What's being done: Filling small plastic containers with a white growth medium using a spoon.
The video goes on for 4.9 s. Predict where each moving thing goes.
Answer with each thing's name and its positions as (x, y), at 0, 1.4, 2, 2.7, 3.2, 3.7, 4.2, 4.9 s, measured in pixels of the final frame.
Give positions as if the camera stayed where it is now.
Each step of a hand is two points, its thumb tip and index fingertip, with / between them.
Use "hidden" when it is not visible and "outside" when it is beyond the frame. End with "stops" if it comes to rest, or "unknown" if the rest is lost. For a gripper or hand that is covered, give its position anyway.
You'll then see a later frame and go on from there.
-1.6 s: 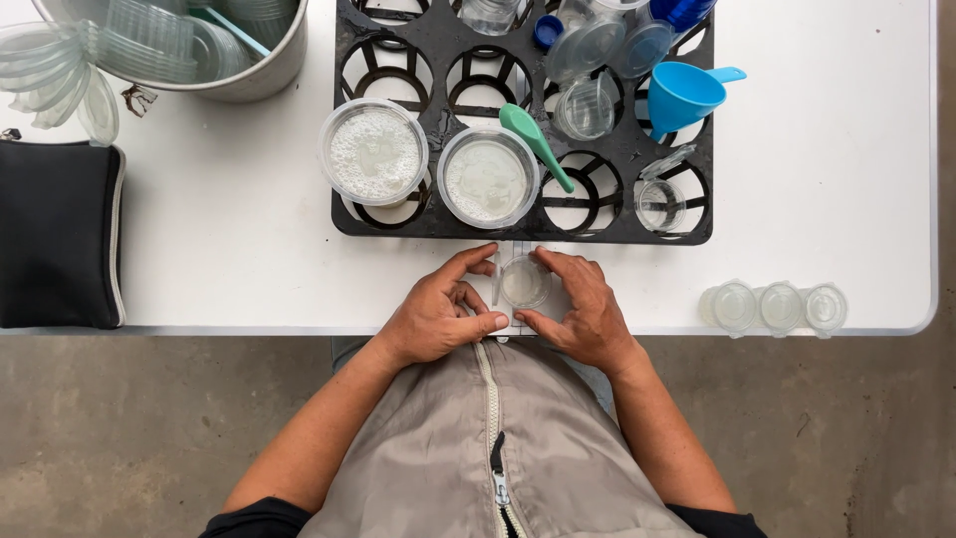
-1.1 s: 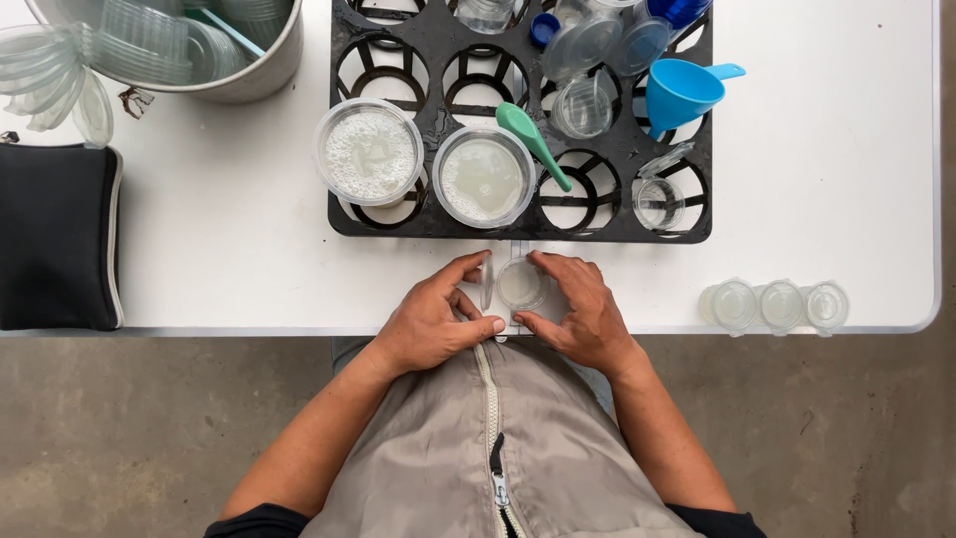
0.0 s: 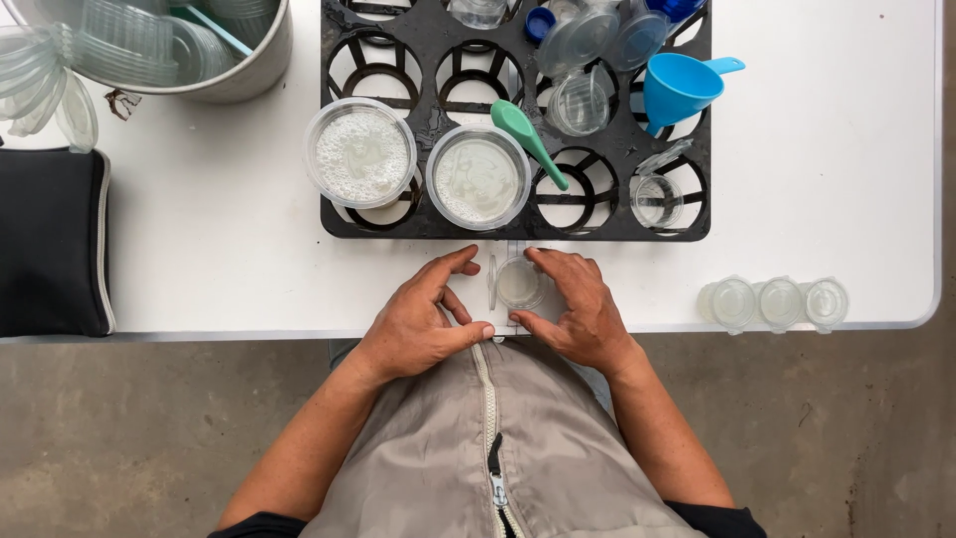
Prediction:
left hand: (483, 330)/(475, 249) (459, 284)/(474, 251) (503, 282)/(505, 258) (506, 277)/(513, 266) (502, 282)/(509, 276) (506, 277)/(508, 280) (505, 272)/(502, 282) (505, 300)/(497, 276)
right hand: (514, 313)/(529, 247) (510, 321)/(533, 246) (566, 275)/(546, 262) (545, 276)/(539, 273) (540, 281)/(537, 279) (535, 276)/(534, 281) (532, 272)/(533, 280) (532, 271)/(532, 265)

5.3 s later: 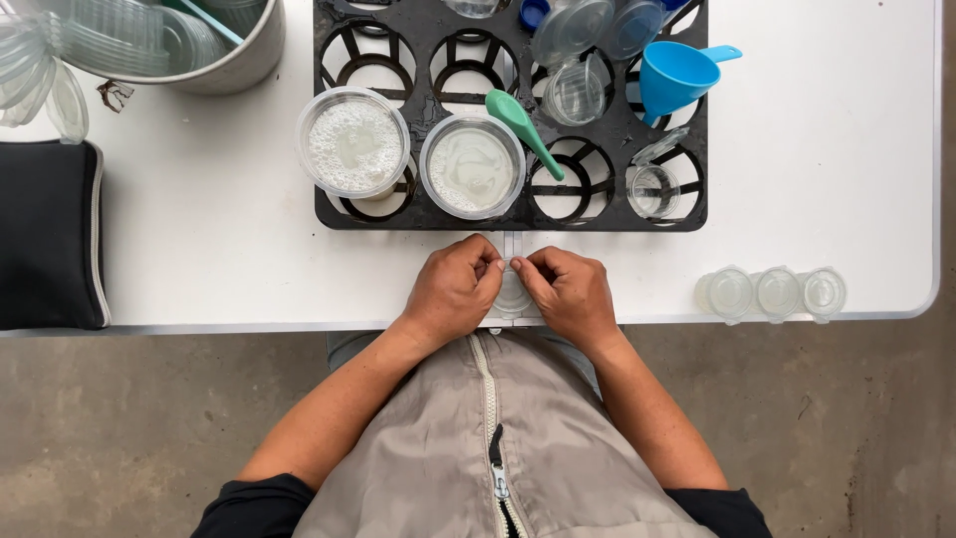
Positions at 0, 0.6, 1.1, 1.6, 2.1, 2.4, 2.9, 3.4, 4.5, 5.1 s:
small clear plastic cup with hinged lid: (509, 288) (512, 295) (511, 287) (510, 285) (511, 287) (515, 283) (510, 288) (512, 281) (528, 276) (577, 300)
left hand: (498, 262)/(496, 266) (502, 278)/(497, 269) (491, 272)/(487, 274) (493, 267)/(489, 267) (500, 272)/(497, 274) (497, 274)/(494, 276) (503, 289)/(497, 268) (490, 275)/(489, 273) (509, 272)/(502, 287) (558, 291)/(546, 303)
right hand: (521, 260)/(523, 271) (524, 273)/(511, 269) (534, 279)/(527, 269) (525, 260)/(522, 248) (521, 262)/(515, 257) (539, 280)/(526, 257) (530, 271)/(512, 258) (533, 278)/(529, 262) (547, 281)/(544, 249) (593, 282)/(588, 280)

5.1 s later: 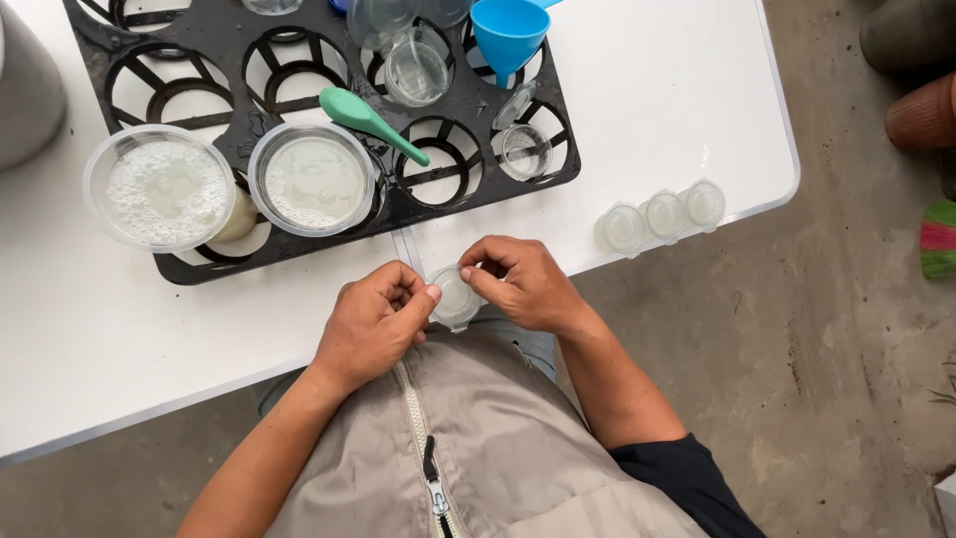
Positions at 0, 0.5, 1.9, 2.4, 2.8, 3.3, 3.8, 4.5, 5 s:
small clear plastic cup with hinged lid: (453, 296) (673, 192) (693, 200) stops
small clear plastic cup with hinged lid: (521, 149) (521, 149) (521, 149) (521, 149) (489, 158) (409, 267) (340, 335) (306, 289) (305, 286)
left hand: (432, 292)/(425, 308) (403, 300)/(406, 304) (382, 304)/(385, 304) (363, 316)/(363, 304) (351, 319)/(353, 307) (361, 339)/(317, 267) (359, 363)/(346, 314) (328, 321)/(265, 257) (326, 313)/(255, 255)
right hand: (465, 270)/(460, 270) (702, 173)/(687, 157) (772, 133)/(768, 122) (541, 110)/(521, 88) (504, 111)/(487, 105) (413, 220)/(376, 230) (285, 314)/(243, 340) (398, 182)/(397, 154) (419, 142)/(408, 134)

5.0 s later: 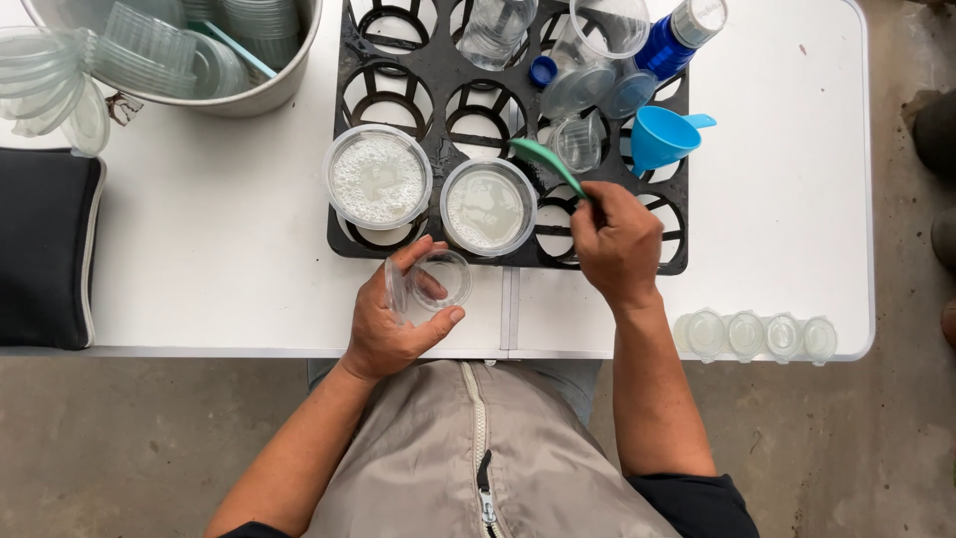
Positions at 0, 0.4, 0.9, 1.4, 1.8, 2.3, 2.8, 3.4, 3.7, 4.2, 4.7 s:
green plastic spoon: (548, 163) (588, 172) (519, 209) (510, 214) (508, 215) (511, 230) (491, 259) (490, 268) (496, 278) stops
right hand: (586, 199)/(580, 189) (651, 192)/(641, 184) (582, 202)/(567, 202) (569, 203)/(555, 207) (571, 201)/(559, 204) (578, 213)/(565, 218) (550, 246)/(539, 247) (543, 286)/(533, 282) (548, 304)/(540, 297) stops

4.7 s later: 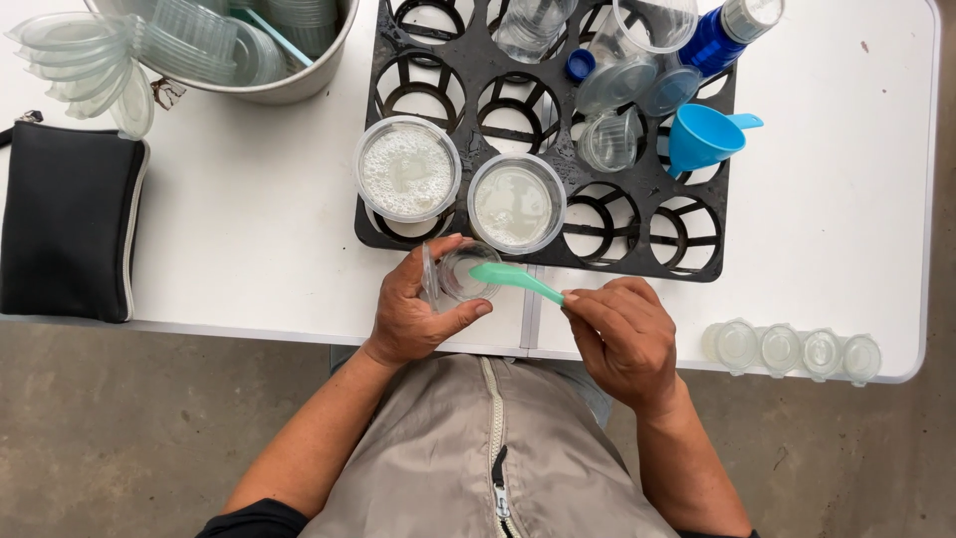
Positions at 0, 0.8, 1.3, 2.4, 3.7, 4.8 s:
green plastic spoon: (515, 276) (519, 277) (550, 212) (541, 215) (509, 275) (516, 273)
right hand: (568, 301)/(561, 298) (571, 303)/(568, 299) (614, 223)/(611, 222) (607, 215)/(601, 213) (561, 296)/(554, 294) (570, 292)/(565, 290)

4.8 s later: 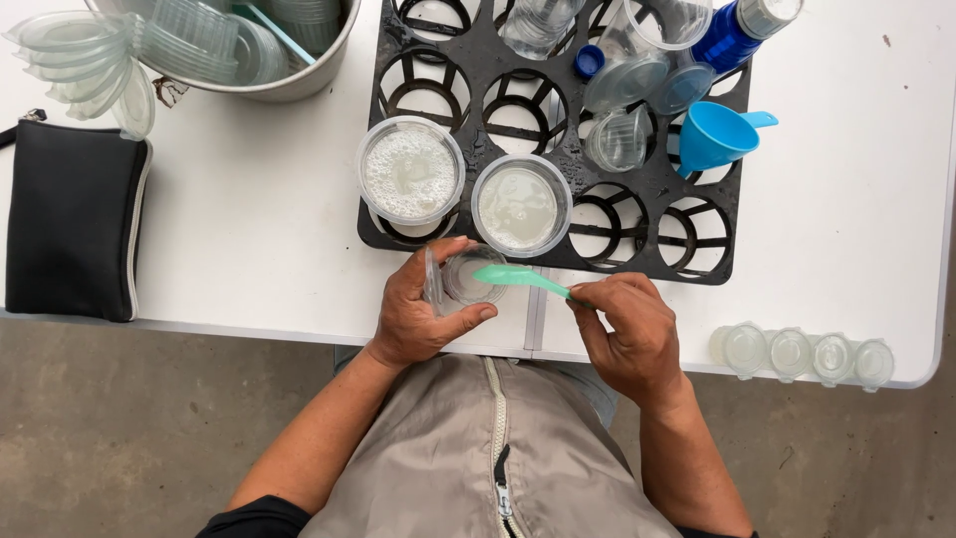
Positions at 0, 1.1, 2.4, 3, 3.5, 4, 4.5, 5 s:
green plastic spoon: (521, 276) (540, 278) (546, 221) (515, 274) (520, 283) (513, 298) (516, 291) (519, 287)
right hand: (576, 296)/(571, 294) (588, 309)/(596, 303) (612, 227)/(607, 225) (574, 292)/(571, 285) (566, 312)/(562, 308) (565, 334)/(563, 328) (565, 324)/(567, 319) (574, 319)/(572, 314)

